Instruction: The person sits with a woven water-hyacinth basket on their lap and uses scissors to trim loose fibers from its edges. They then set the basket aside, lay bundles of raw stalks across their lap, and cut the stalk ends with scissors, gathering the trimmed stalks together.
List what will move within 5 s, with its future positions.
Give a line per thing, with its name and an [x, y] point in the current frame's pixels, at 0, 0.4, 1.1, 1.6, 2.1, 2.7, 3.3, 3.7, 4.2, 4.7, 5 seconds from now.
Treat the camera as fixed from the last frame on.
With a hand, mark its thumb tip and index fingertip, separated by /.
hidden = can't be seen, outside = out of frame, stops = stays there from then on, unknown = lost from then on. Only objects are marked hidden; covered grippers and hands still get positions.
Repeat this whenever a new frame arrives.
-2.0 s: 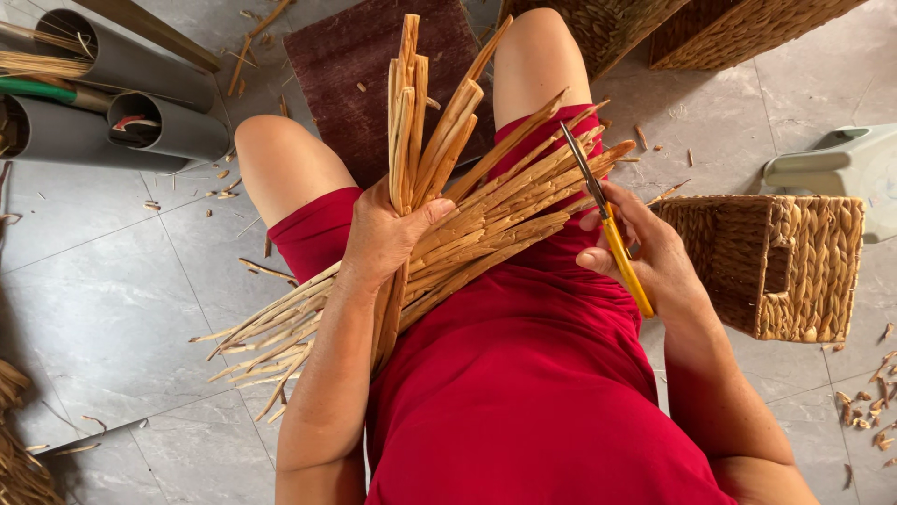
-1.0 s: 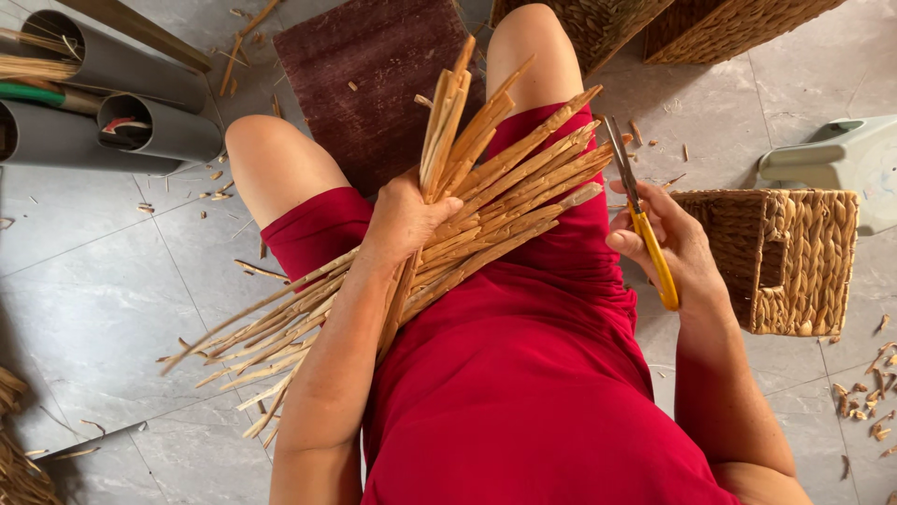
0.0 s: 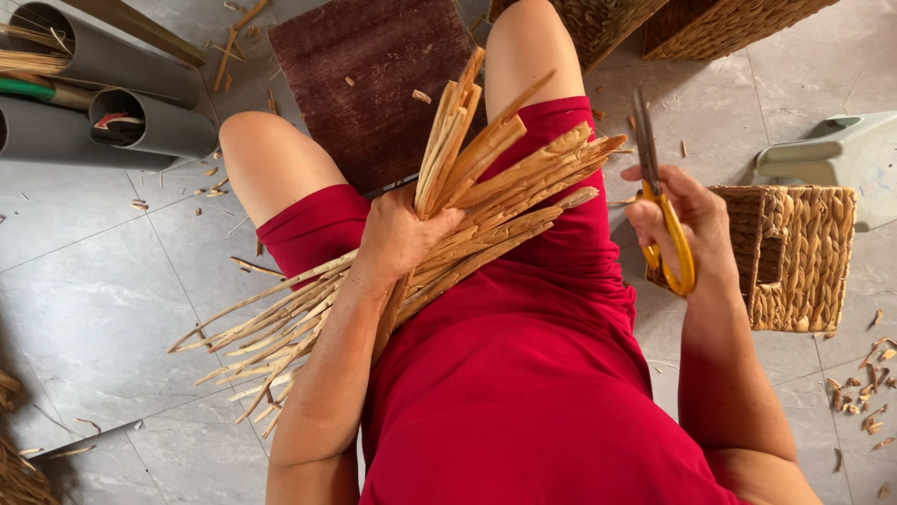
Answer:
bundle of dried water-hyacinth stalks: [423, 224] [427, 224] [418, 233] [418, 232] [412, 228] [409, 216] [399, 190] [410, 221] [389, 205] [398, 230] [406, 241]
yellow-handled scissors: [657, 199] [644, 243] [620, 220] [657, 221] [629, 241] [640, 217] [640, 231] [634, 236] [602, 251] [562, 244] [592, 239]
left hand: [460, 212]/[447, 194] [465, 212]/[448, 185] [464, 221]/[464, 200] [458, 222]/[446, 194] [446, 218]/[432, 182] [441, 210]/[428, 176] [438, 174]/[412, 133] [441, 228]/[421, 215] [420, 205]/[417, 181] [443, 235]/[444, 211] [439, 250]/[450, 231]
right hand: [625, 203]/[630, 176] [612, 257]/[617, 217] [585, 231]/[592, 198] [625, 244]/[652, 176] [603, 272]/[621, 207] [618, 223]/[617, 191] [609, 251]/[615, 199] [600, 256]/[612, 203] [573, 298]/[584, 212] [531, 278]/[544, 206] [558, 272]/[563, 205]

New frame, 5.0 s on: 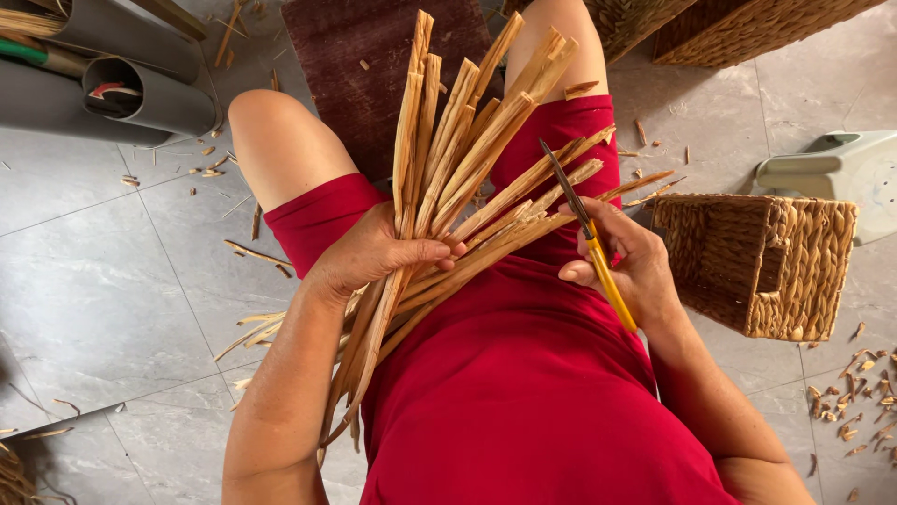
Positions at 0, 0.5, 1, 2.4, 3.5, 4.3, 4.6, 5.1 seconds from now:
bundle of dried water-hyacinth stalks: [413, 236] [422, 237] [426, 237] [429, 238] [406, 225] [436, 232] [437, 245] [429, 250]
yellow-handled scissors: [593, 244] [681, 243] [652, 260] [620, 246] [556, 260] [576, 242] [582, 238] [599, 233]
left hand: [445, 246]/[456, 228] [455, 250]/[452, 224] [456, 251]/[459, 232] [454, 251]/[455, 213] [427, 237]/[425, 189] [469, 243]/[466, 216] [472, 280]/[478, 237] [461, 278]/[457, 247]
right hand: [559, 274]/[567, 210] [650, 255]/[655, 214] [623, 273]/[627, 232] [583, 255]/[590, 226] [528, 294]/[534, 244] [539, 265]/[563, 217] [543, 255]/[569, 211] [558, 253]/[577, 211]

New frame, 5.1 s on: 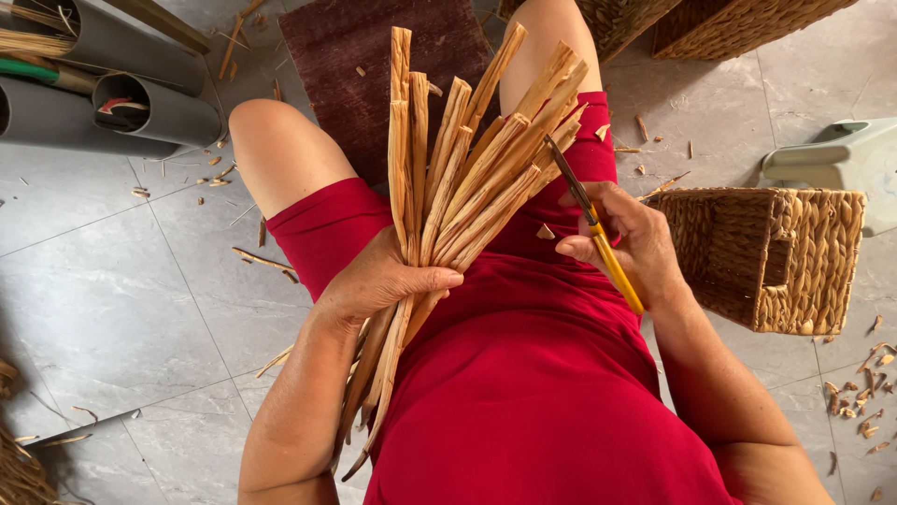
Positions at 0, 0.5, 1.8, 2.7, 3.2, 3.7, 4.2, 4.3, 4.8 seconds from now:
bundle of dried water-hyacinth stalks: [426, 250] [397, 220] [419, 232] [448, 250] [438, 263] [413, 224] [181, 191] [196, 194] [201, 183]
yellow-handled scissors: [596, 227] [647, 228] [646, 207] [591, 234] [621, 226] [675, 0] outside outside outside
dark red wooden stool: [378, 77] [378, 77] [378, 77] [378, 77] [378, 77] [378, 77] [378, 77] [378, 77] [378, 49]
left hand: [458, 277]/[454, 246] [430, 225]/[425, 216] [449, 232]/[450, 210] [479, 263]/[474, 218] [473, 261]/[468, 224] [445, 208]/[442, 173] [198, 149]/[180, 131] [200, 150]/[182, 136] [209, 144]/[190, 130]
right hand: [555, 249]/[574, 206] [610, 247]/[622, 202] [615, 215]/[621, 185] [567, 252]/[588, 211] [603, 255]/[606, 206] [642, 9]/outside outside outside [409, 101]/[403, 119]

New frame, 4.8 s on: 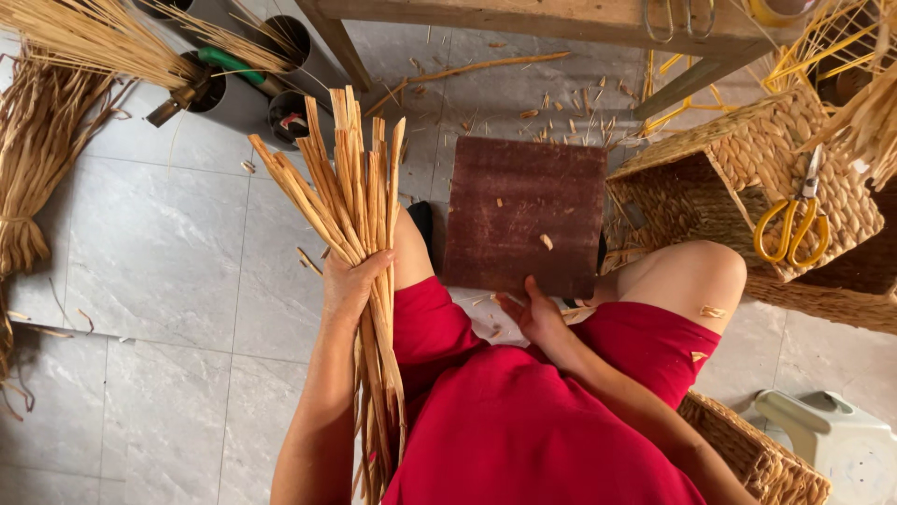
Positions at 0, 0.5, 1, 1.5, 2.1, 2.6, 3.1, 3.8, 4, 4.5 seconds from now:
bundle of dried water-hyacinth stalks: [367, 274] [372, 271] [372, 231] [364, 176] [373, 168] [459, 223] [478, 126] [528, 13] [531, 17] [535, 30]
dark red wooden stool: [526, 216] [529, 117] stops
red plastic stool: hidden hidden [509, 327] [509, 258] [497, 232] [374, 415] hidden hidden hidden hidden
left hand: [389, 251]/[379, 232] [393, 252]/[384, 236] [397, 237]/[390, 233] [386, 169]/[384, 173] [389, 133]/[382, 117] [499, 231]/[499, 227] [424, 95]/[425, 96] [447, 141]/[447, 126] [463, 153]/[457, 134] [518, 119]/[484, 100]
right hand: [529, 261]/[513, 263] [484, 248]/[477, 251] [488, 299]/[498, 307] [470, 235]/[479, 247] [510, 239]/[504, 224] [511, 197]/[476, 149] [572, 144]/[591, 99] [509, 79]/[522, 71] [526, 89]/[527, 84] [555, 98]/[537, 101]

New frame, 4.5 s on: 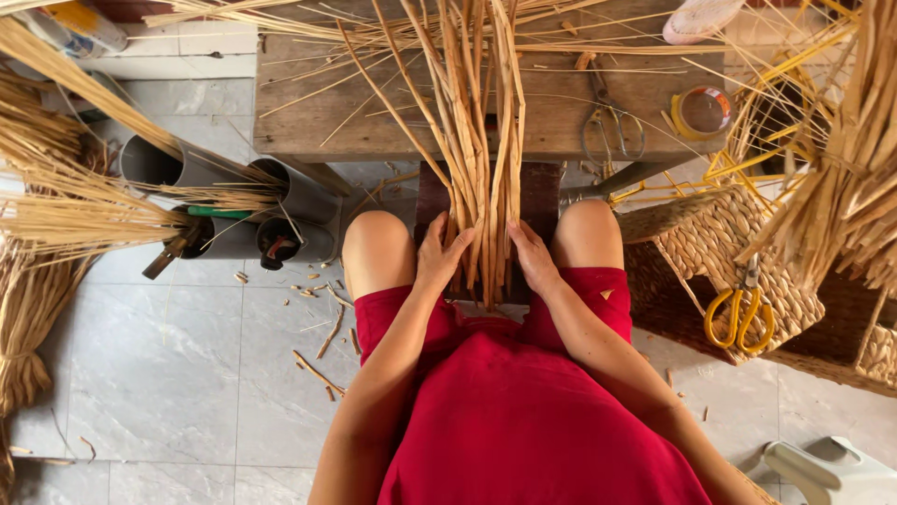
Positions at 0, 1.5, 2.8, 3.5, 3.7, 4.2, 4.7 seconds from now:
bundle of dried water-hyacinth stalks: [479, 147] [478, 167] [313, 207] [283, 249] [295, 246] [362, 249] [370, 226]
grey metal scissors: [607, 112] [607, 112] [601, 112] [600, 202] [594, 239] [632, 220] [596, 273]
left hand: [475, 225]/[444, 205] [469, 196]/[455, 186] [334, 285]/[337, 268] [296, 326]/[308, 307] [311, 328]/[322, 312] [341, 335]/[345, 325] [347, 317]/[348, 302]
right hand: [504, 209]/[492, 205] [502, 227]/[505, 206] [583, 148]/[601, 115] [593, 216]/[595, 188] [602, 268]/[585, 231] [639, 247]/[619, 221] [594, 319]/[592, 266]

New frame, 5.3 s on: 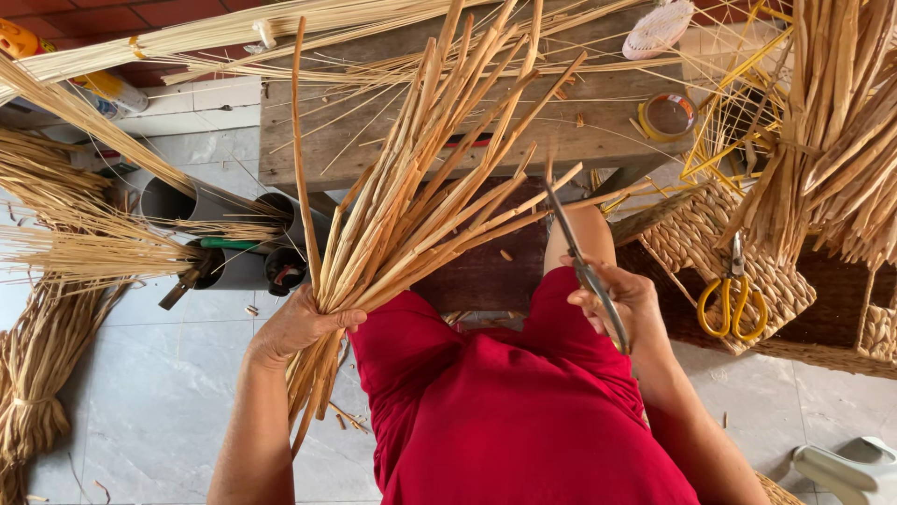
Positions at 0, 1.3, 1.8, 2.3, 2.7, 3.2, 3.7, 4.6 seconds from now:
bundle of dried water-hyacinth stalks: [378, 238] [402, 245] [397, 247] [412, 238] [411, 241] [393, 246] stops
grey metal scissors: [580, 264] [616, 250] [626, 243] [587, 268] [578, 270] [651, 251] [658, 248] [638, 280]
left hand: [365, 316]/[362, 306] [369, 322]/[367, 307] [369, 318]/[367, 301] [376, 313]/[363, 299] [377, 317]/[359, 310] [357, 318]/[343, 307] [349, 322]/[333, 321] [342, 300]/[337, 286]
right hand: [576, 294]/[576, 259] [598, 274]/[599, 234] [601, 268]/[603, 242] [573, 293]/[565, 261] [557, 292]/[562, 268] [634, 274]/[627, 234] [635, 267]/[634, 245] [618, 311]/[614, 268]

